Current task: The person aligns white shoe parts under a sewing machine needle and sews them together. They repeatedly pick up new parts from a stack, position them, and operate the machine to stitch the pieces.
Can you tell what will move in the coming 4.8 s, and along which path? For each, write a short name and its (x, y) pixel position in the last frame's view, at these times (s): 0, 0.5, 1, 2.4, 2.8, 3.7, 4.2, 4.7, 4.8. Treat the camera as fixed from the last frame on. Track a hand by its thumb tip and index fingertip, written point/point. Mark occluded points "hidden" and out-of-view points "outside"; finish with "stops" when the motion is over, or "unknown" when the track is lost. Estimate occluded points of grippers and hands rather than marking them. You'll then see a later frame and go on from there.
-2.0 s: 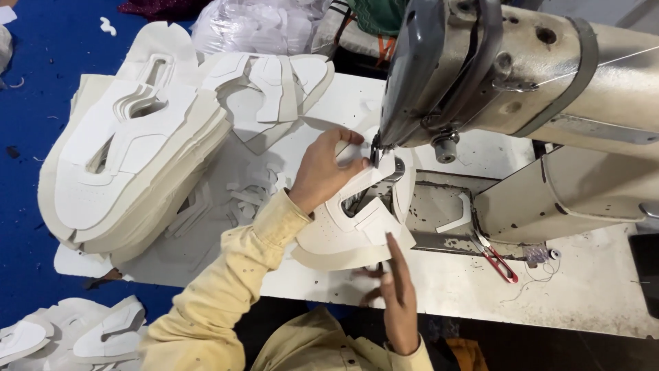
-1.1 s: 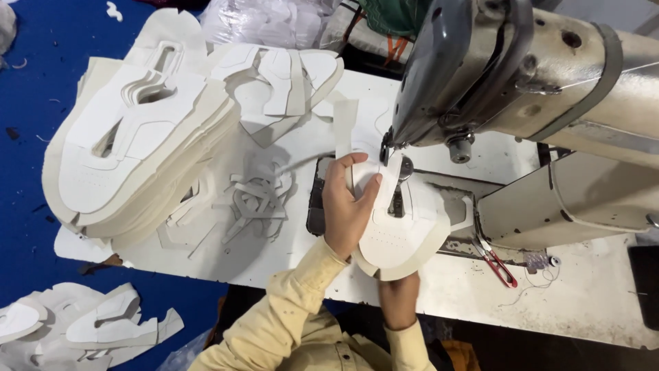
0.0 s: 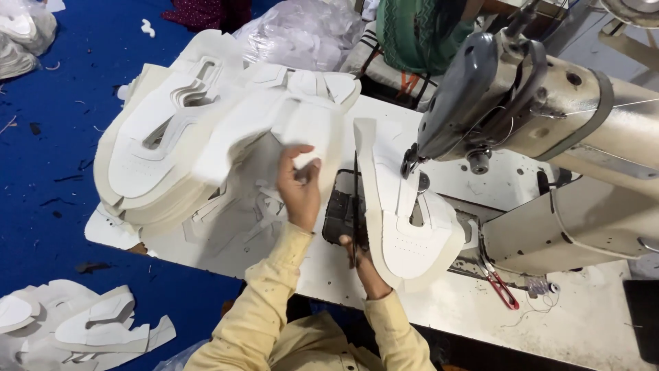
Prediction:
white shoe upper: (410, 211) (410, 211) (425, 214) (423, 195) (425, 192) (402, 179) (385, 178) (391, 178) (383, 195)
white shoe upper: (276, 132) (334, 74) hidden hidden hidden hidden hidden hidden hidden
black scissors: (356, 227) (372, 263) (383, 256) stops
left hand: (319, 162)/(310, 149) (374, 155)/(354, 114) (407, 188)/(396, 164) (400, 193)/(396, 168) (403, 182)/(397, 158) (401, 196)/(383, 167) (386, 231)/(387, 211) (364, 177)/(361, 159) (368, 195)/(367, 172)
right hand: (344, 239)/(352, 246) (408, 262)/(413, 249) (443, 250)/(465, 226) (433, 240)/(450, 212) (440, 229)/(455, 204) (600, 244)/(653, 231) (596, 246)/(644, 239) (595, 253)/(648, 234) (592, 252)/(650, 235)

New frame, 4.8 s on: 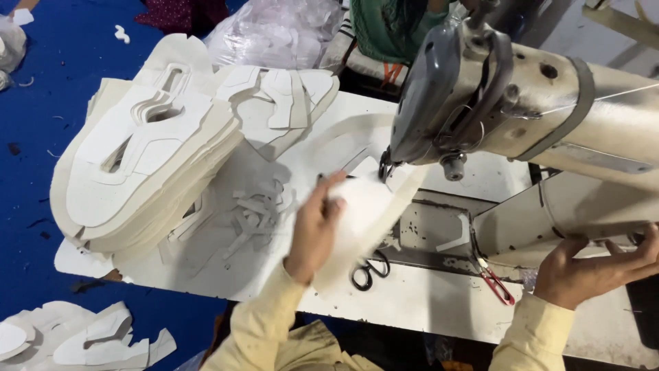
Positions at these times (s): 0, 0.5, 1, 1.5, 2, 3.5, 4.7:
white shoe upper: (362, 196) (365, 201) (367, 189) (382, 194) (386, 187) (344, 166) (344, 166)
left hand: (347, 197)/(345, 172) (365, 222)/(365, 203) (377, 201)/(374, 180) (376, 184)/(365, 162) (373, 208)/(365, 179) (141, 135)/(64, 127) (101, 166)/(46, 159)
right hand: (583, 243)/(643, 227) (399, 247)/(394, 243) (409, 218)/(405, 214) (391, 209)/(386, 214) (391, 203)/(422, 171) (417, 197)/(425, 174) (344, 284)/(333, 287)

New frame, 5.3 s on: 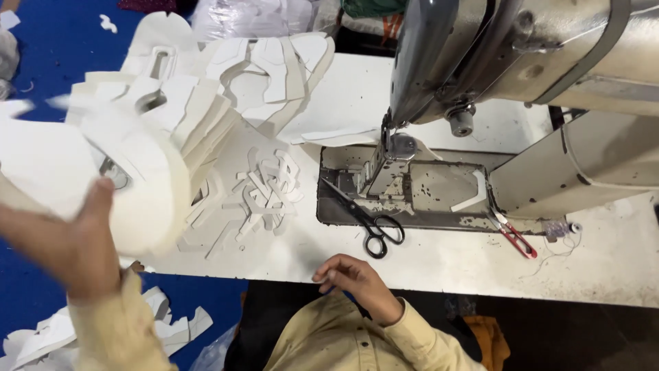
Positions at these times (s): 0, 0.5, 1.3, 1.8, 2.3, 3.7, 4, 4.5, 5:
white shoe upper: (98, 170) (323, 234) (383, 237) (377, 233) (384, 229) (384, 240) (386, 240) (385, 240) (380, 236)
small white angled strip: hidden hidden hidden (234, 206) (380, 257) (364, 251) (368, 249) (369, 249) (382, 251)
left hand: (112, 192)/(13, 168) (309, 271)/(316, 251) (297, 214)/(303, 207) (244, 203)/(245, 199) (375, 251)/(391, 239) (366, 263)/(361, 258) (370, 261)/(366, 255) (370, 261)/(366, 254) (332, 242)/(328, 227)
right hand: (331, 271)/(321, 273) (407, 282)/(404, 249) (385, 265)/(394, 246) (382, 258)/(383, 238) (380, 265)/(386, 233) (380, 267)/(377, 248) (381, 268)/(379, 247) (373, 281)/(378, 246) (375, 287)/(382, 253)

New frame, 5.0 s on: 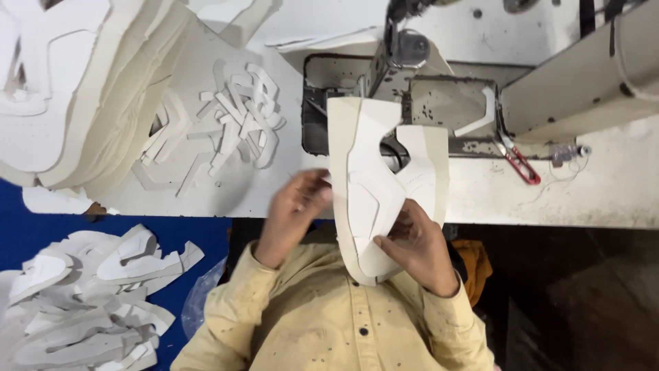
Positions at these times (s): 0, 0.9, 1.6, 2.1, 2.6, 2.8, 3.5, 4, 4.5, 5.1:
white shoe upper: (329, 41) (329, 41) (329, 41) (329, 41) (329, 41) (329, 41) (329, 41) (329, 41) (329, 41) outside
white shoe upper: (386, 185) (370, 178) (388, 107) (385, 68) (373, 71) (381, 80) (375, 94) (420, 104) (447, 67) (410, 96)
black scissors: (391, 153) (391, 153) (391, 153) (391, 153) (391, 153) (391, 153) (391, 153) (391, 153) (391, 153) (372, 180)
small white angled strip: (385, 201) (394, 189) (392, 125) (378, 87) (382, 72) (382, 71) (383, 69) (385, 72) (406, 73) (412, 83)
left hand: (328, 190)/(324, 174) (366, 175)/(372, 165) (400, 91)/(388, 39) (393, 61)/(408, 12) (392, 55)/(398, 16) (400, 62)/(384, 27) (385, 50)/(374, 22) (386, 50)/(371, 26) (399, 59)/(374, 42) outside
right hand: (376, 240)/(385, 203) (379, 232)/(396, 205) (400, 129)/(383, 133) (387, 95)/(368, 108) (388, 80)/(372, 93) (403, 82)/(389, 96) (435, 117)/(415, 114) (432, 180)/(441, 147) (513, 122)/(520, 78) (379, 197)/(393, 177)

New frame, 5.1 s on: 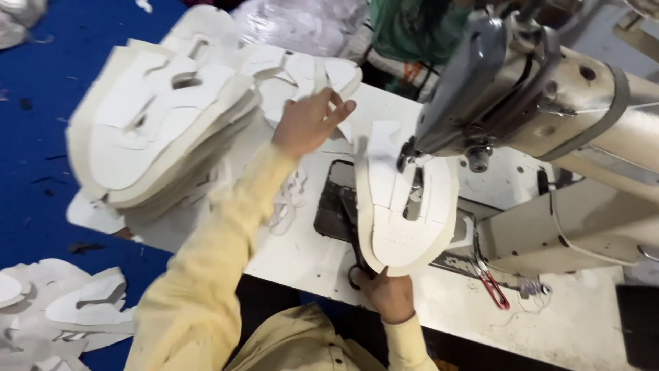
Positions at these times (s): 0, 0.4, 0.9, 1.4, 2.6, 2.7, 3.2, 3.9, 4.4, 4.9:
white shoe upper: (324, 108) (299, 107) (293, 141) (277, 100) hidden hidden hidden hidden hidden hidden
white shoe upper: (409, 201) (409, 201) (409, 201) (409, 201) (412, 182) (411, 180) (412, 174) (409, 170) (405, 165) (400, 162)
black scissors: (356, 253) (343, 254) (327, 219) (343, 238) (367, 235) stops
small white angled strip: (397, 188) (397, 188) hidden hidden (391, 173) (391, 172) (394, 167) hidden hidden hidden
left hand: (350, 111)/(335, 113) (323, 141)/(320, 122) (304, 151)/(300, 154) (272, 92)/(270, 84) (387, 165)/(376, 143) (387, 165)/(376, 141) (385, 169)/(379, 141) (383, 169)/(377, 140) (382, 155)/(378, 128) (377, 159)/(370, 132)
right hand: (360, 270)/(373, 254) (341, 273)/(344, 262) (317, 233)/(335, 223) (339, 256)/(357, 239) (422, 224)/(440, 196) (421, 222)/(440, 194) (423, 211)/(442, 184) (421, 208)/(439, 182) (590, 242)/(634, 229) (573, 238)/(616, 215)

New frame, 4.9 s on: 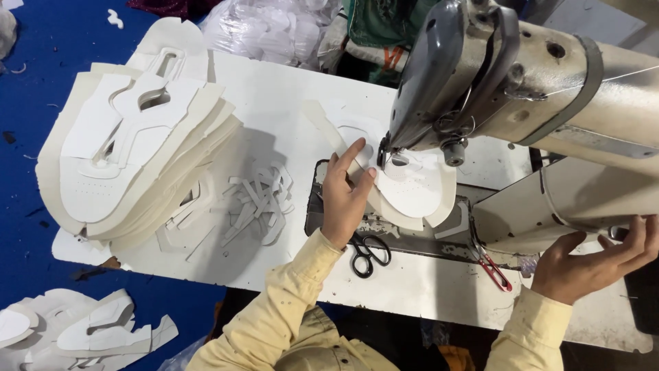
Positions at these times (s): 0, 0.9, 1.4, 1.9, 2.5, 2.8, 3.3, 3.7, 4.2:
white shoe upper: (396, 173) (352, 187) (349, 189) (360, 191) (377, 201) (373, 198) (372, 195) (375, 185) (384, 183)
left hand: (373, 169)/(364, 141) (375, 239)/(359, 194) (372, 264)/(371, 226) (332, 185)/(331, 170) (382, 226)/(374, 198) (373, 225)/(368, 194) (371, 216)/(368, 191) (377, 197)/(374, 174) (379, 187)/(370, 163)
right hand: (584, 240)/(629, 217) (585, 245)/(631, 225) (585, 248)/(622, 229) (577, 241)/(617, 222) (580, 245)/(622, 220) (454, 235)/(448, 219) (405, 227)/(401, 218) (410, 207)/(406, 201) (398, 205)/(392, 203)

